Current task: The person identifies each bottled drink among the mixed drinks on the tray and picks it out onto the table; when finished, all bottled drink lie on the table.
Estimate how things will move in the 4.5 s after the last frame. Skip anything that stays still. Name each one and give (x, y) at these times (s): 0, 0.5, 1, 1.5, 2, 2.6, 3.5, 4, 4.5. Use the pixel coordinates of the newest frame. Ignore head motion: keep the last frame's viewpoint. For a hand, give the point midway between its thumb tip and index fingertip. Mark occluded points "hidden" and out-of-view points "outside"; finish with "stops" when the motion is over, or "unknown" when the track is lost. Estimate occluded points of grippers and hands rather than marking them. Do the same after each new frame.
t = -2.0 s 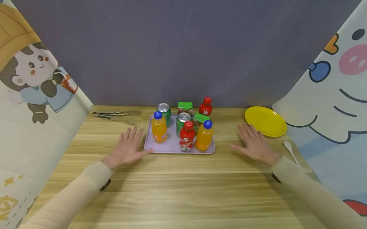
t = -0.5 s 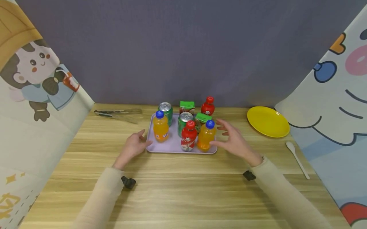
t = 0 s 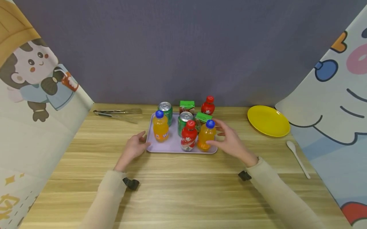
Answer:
orange soda bottle with blue cap: (206, 136) (207, 136) (207, 136) (208, 135) (216, 133) (228, 125) (227, 116) (227, 113) (225, 111)
right hand: (211, 131) (208, 132) (208, 131) (211, 130) (219, 127) (231, 121) (232, 111) (231, 109) (229, 106)

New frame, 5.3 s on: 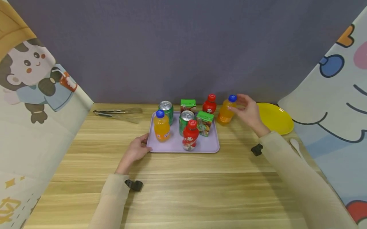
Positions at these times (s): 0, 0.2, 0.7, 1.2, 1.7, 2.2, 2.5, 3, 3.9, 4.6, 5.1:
red drink bottle with red cap: (210, 106) (210, 106) (210, 106) (210, 106) (210, 106) (210, 106) (210, 105) (210, 105) (209, 103) (213, 99) (220, 96)
right hand: (235, 101) (235, 98) (229, 92) (217, 97) (214, 101) (211, 101) (211, 103) (211, 104) (211, 102) (216, 96) (224, 91)

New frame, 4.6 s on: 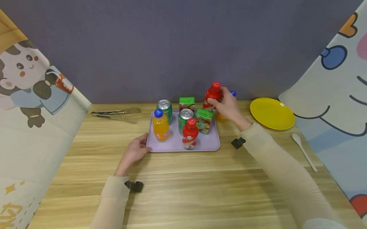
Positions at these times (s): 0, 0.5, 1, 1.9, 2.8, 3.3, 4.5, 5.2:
red drink bottle with red cap: (212, 97) (219, 93) (226, 93) (239, 100) (246, 102) (249, 105) (243, 108) (244, 106)
right hand: (215, 93) (223, 88) (230, 88) (243, 94) (250, 97) (253, 99) (249, 102) (252, 103)

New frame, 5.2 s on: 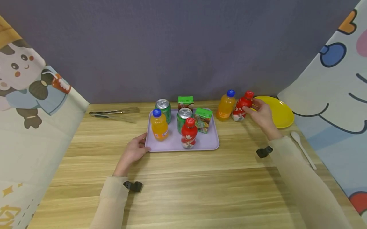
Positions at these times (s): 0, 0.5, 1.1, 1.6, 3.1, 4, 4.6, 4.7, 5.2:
right hand: (251, 102) (250, 102) (234, 109) (219, 117) (195, 130) (190, 131) (191, 131) (191, 131) (196, 130)

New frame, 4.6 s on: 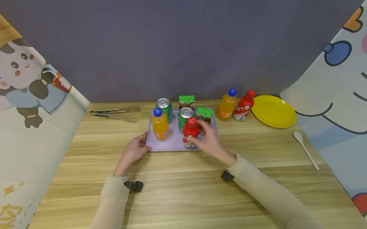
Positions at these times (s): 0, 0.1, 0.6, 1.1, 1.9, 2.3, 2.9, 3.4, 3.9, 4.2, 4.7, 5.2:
red drink bottle with red cap: (191, 133) (191, 132) (196, 132) (204, 132) (218, 130) (226, 125) (233, 119) stops
right hand: (192, 131) (192, 130) (197, 130) (207, 129) (220, 127) (230, 122) (235, 117) stops

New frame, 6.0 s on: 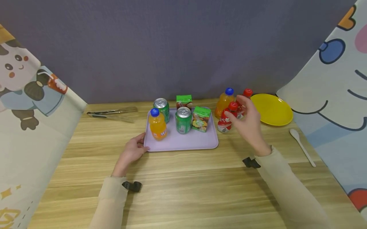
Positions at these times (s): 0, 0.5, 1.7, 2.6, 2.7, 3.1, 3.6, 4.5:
orange soda bottle with blue cap: (158, 125) (158, 125) (158, 125) (158, 124) (158, 124) (158, 125) (162, 128) (184, 137)
right hand: (234, 105) (208, 110) (171, 124) (157, 120) (156, 119) (156, 119) (161, 124) (184, 133)

